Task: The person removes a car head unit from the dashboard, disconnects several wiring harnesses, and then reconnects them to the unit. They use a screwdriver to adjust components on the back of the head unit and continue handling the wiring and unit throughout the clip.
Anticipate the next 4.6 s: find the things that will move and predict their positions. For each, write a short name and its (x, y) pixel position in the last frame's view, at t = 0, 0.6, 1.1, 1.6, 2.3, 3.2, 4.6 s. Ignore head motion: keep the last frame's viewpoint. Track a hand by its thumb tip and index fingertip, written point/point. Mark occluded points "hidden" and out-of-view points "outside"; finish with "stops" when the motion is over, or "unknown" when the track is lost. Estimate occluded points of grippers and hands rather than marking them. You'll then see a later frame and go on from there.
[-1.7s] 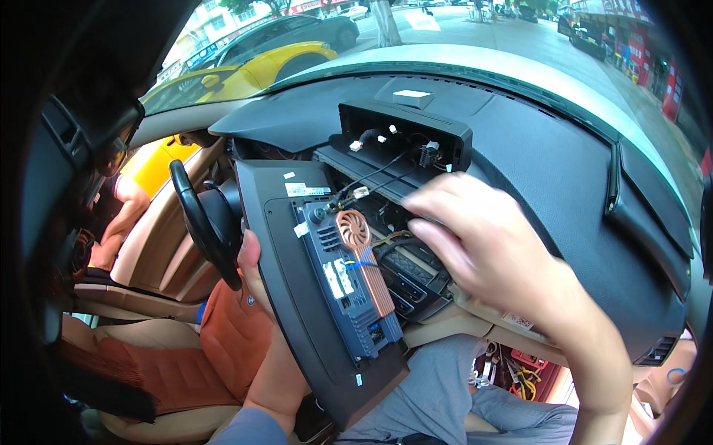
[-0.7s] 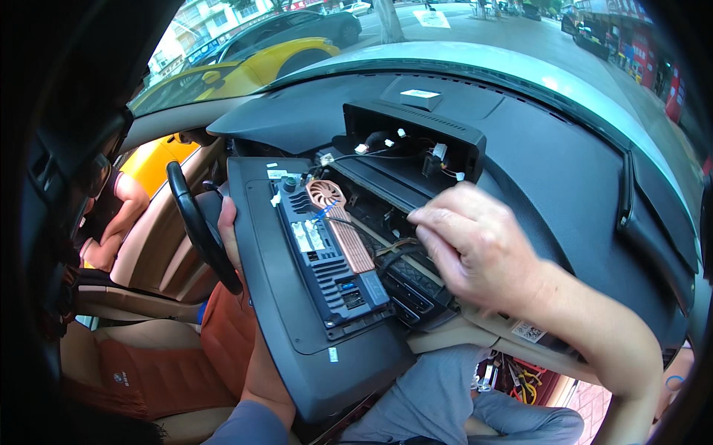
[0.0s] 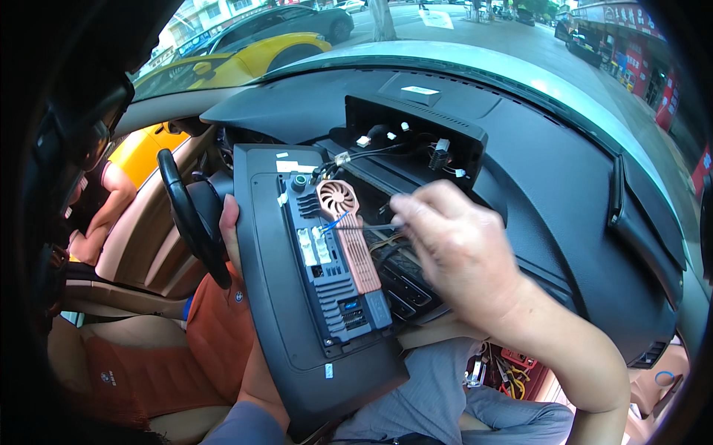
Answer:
car head unit with copper fan: (317, 273) (338, 259) (343, 248) (350, 240) (351, 245) (351, 251) (338, 255)
black cable with yellow plug: (384, 227) (378, 179) (381, 174) (381, 174) (383, 178) (373, 184) (373, 184)
left hand: (227, 197)/(309, 174) (249, 192)/(301, 179) (259, 181)/(304, 180) (266, 184)/(315, 181) (263, 200)/(320, 176) (268, 200)/(322, 178) (254, 204)/(303, 177)
right hand: (410, 229)/(403, 211) (405, 173)/(400, 158) (404, 160)/(400, 159) (404, 166)/(399, 162) (402, 170)/(396, 165) (451, 176)/(453, 167) (422, 178)/(427, 137)

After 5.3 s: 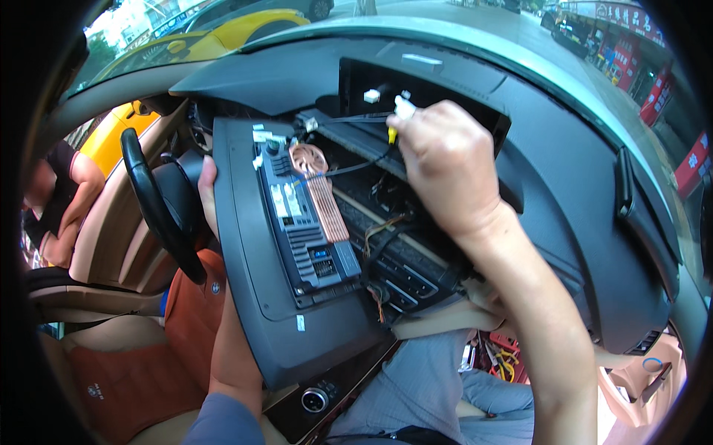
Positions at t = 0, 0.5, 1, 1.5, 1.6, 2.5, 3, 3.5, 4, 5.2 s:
car head unit with copper fan: (295, 234) (313, 248) (315, 248) (281, 243) (283, 236) (306, 252) (317, 266) (317, 263) (314, 264) (305, 252)
wiring harness with white connector: (404, 108) (393, 156) (433, 111) (433, 111) (433, 111) (433, 111) (433, 111) (440, 109) (410, 139) hidden
left hand: (208, 159)/(287, 140) (216, 188)/(284, 149) (212, 192)/(284, 152) (224, 189)/(300, 158) (224, 188)/(297, 156) (221, 169)/(311, 153) (223, 201)/(295, 172) (229, 201)/(300, 174) (226, 203)/(299, 171) (207, 200)/(292, 153)
right hand: (402, 131)/(397, 130) (398, 197)/(397, 163) (400, 225)/(396, 195) (437, 398)/(437, 385) (449, 398)/(448, 387) (455, 358)/(451, 339) (488, 261)/(482, 226) (453, 134)/(457, 111) (411, 151)/(420, 131) (418, 138)/(419, 131)

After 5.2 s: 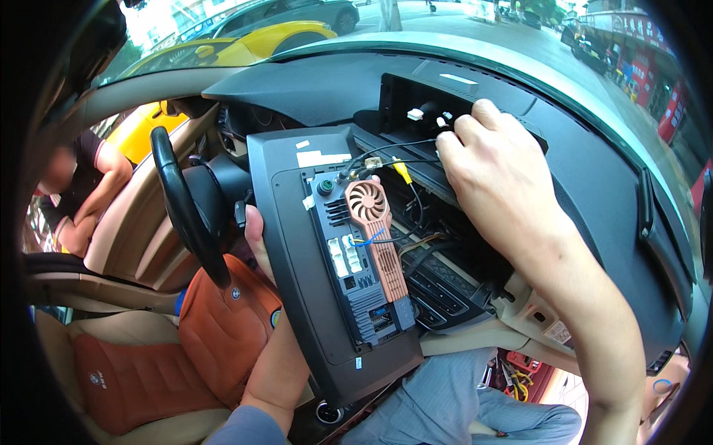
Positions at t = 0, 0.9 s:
right hand: (457, 158)/(459, 152) (440, 156)/(444, 145)

